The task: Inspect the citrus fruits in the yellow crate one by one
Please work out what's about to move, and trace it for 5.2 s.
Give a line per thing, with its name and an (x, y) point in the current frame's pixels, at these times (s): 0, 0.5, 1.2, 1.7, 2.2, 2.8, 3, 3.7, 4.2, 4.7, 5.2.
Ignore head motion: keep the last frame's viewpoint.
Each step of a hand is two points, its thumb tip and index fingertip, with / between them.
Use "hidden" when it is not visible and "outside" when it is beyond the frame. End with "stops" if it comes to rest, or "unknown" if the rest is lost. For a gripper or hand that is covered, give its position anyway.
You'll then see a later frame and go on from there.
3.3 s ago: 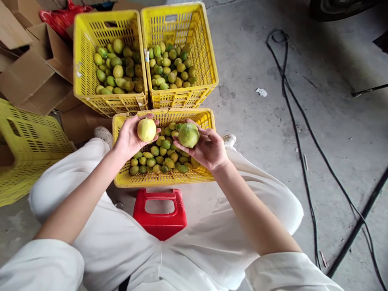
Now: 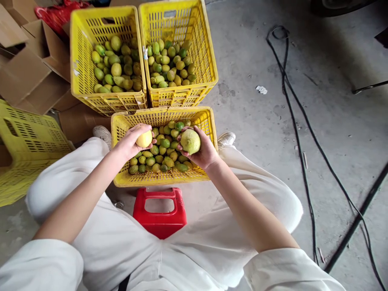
small yellow lemon: (144, 137) (150, 135) (146, 134) (152, 134) (153, 133) (154, 137) (152, 137) (150, 136) (150, 135) (152, 133) (155, 134)
green-yellow lemon: (190, 141) (194, 142) (192, 142) (185, 136) (178, 137) (177, 131) (180, 137) (182, 135) (183, 134) (181, 130) (180, 129)
left hand: (151, 125)/(148, 128) (153, 127)/(153, 127) (153, 129)/(151, 125) (154, 127)/(153, 127) (154, 127)/(154, 126) (150, 130)/(153, 126) (156, 129)/(156, 128) (156, 130)/(156, 125) (157, 129)/(156, 124) (152, 124)/(152, 123) (146, 128)/(155, 121)
right hand: (193, 124)/(186, 129) (193, 125)/(187, 128) (192, 126)/(184, 130) (188, 127)/(182, 127) (183, 132)/(180, 130) (184, 130)/(181, 124) (179, 135)/(177, 126) (182, 131)/(178, 126) (182, 131)/(180, 124) (185, 131)/(182, 123) (189, 128)/(185, 119)

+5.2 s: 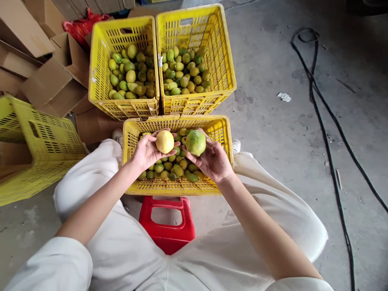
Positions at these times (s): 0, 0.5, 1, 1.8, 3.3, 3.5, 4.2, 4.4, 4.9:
small yellow lemon: (165, 141) (161, 138) (158, 146) (149, 138) (187, 50) stops
green-yellow lemon: (196, 142) (196, 145) (192, 160) (101, 59) hidden hidden hidden hidden hidden
left hand: (158, 137)/(168, 130) (154, 130)/(163, 127) (161, 134)/(160, 138) (141, 129)/(142, 133) (151, 145)/(152, 138) (151, 142)/(149, 134) (152, 141)/(148, 136) (155, 141)/(150, 136) (148, 119)/(154, 124)
right hand: (204, 140)/(200, 130) (207, 138)/(194, 133) (191, 150)/(190, 152) (193, 86)/(186, 81) (211, 165)/(209, 163) (203, 158)/(202, 157) (189, 149)/(196, 145) (188, 152)/(194, 148) (197, 142)/(192, 138)

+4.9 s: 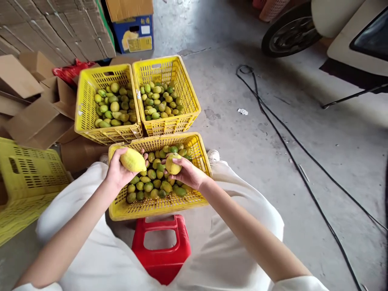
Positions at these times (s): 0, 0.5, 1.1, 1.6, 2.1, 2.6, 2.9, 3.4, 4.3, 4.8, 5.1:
large elongated yellow lemon: (133, 160) (142, 164) (138, 165) (143, 163) (147, 166) (141, 166) (145, 163) (142, 159) (146, 160) (149, 161) (157, 167)
round blemished yellow lemon: (173, 164) (176, 156) (175, 161) (176, 163) (182, 157) (182, 159) (179, 157) (179, 154) (177, 155) (176, 162) (173, 165)
left hand: (130, 145)/(135, 149) (141, 149)/(154, 154) (137, 155)/(149, 147) (142, 152)/(148, 151) (145, 154)/(150, 152) (143, 155)/(148, 153) (138, 153)/(147, 152) (136, 151)/(143, 147) (150, 153)/(151, 146) (151, 156)/(153, 152) (154, 159)/(159, 153)
right hand: (172, 160)/(169, 157) (174, 160)/(173, 147) (172, 156)/(170, 150) (171, 157)/(172, 152) (173, 156)/(178, 149) (175, 157)/(178, 151) (182, 150)/(178, 148) (185, 151)/(182, 146) (174, 156)/(173, 148) (177, 157)/(173, 150) (173, 160)/(172, 154)

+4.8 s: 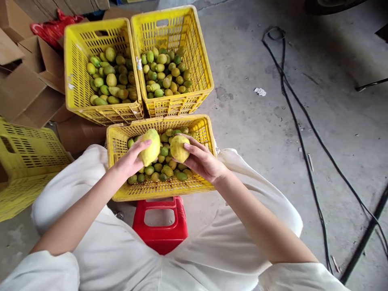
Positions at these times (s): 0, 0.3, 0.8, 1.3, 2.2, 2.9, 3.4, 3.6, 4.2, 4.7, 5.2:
large elongated yellow lemon: (150, 146) (159, 153) (148, 146) (154, 147) (148, 146) (151, 148) (142, 148) (142, 146) (143, 148) (144, 149) (146, 153)
round blemished yellow lemon: (180, 149) (177, 152) (180, 144) (177, 144) (189, 142) (183, 141) (180, 143) (186, 148) (187, 145) (186, 143) (189, 149)
left hand: (152, 142)/(154, 136) (155, 145)/(161, 138) (154, 143)/(156, 133) (151, 142)/(154, 137) (149, 136)/(147, 136) (149, 136)/(150, 137) (137, 135)/(150, 135) (135, 133)/(148, 133) (138, 131)/(150, 132) (143, 134)/(149, 134) (141, 135)/(153, 137)
right hand: (183, 144)/(178, 135) (178, 147)/(176, 140) (181, 140)/(176, 134) (183, 141)/(177, 134) (189, 133)/(183, 131) (185, 137)/(180, 131) (186, 137)/(184, 128) (184, 138)/(181, 134) (189, 133)/(181, 133) (191, 132)/(183, 131) (190, 133)/(184, 137)

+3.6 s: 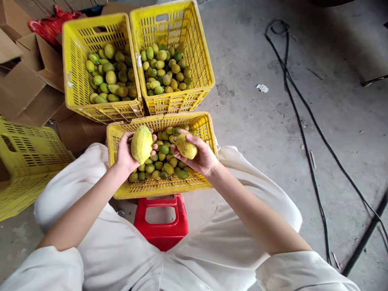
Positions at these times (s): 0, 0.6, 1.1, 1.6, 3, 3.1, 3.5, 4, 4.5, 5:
large elongated yellow lemon: (142, 144) (144, 146) (144, 147) (146, 150) (141, 143) (144, 140) (141, 144) (145, 141) (144, 140) (143, 145)
round blemished yellow lemon: (186, 145) (188, 142) (187, 140) (190, 146) (190, 144) (186, 141) (193, 142) (188, 138) (190, 140) (194, 143)
right hand: (185, 135)/(181, 132) (189, 130)/(182, 130) (192, 129)/(183, 128) (190, 130)/(184, 135) (192, 132)/(186, 129) (193, 132)/(185, 128) (193, 130)/(189, 129) (195, 126)/(186, 125) (195, 127)/(186, 127) (194, 129)/(189, 131)

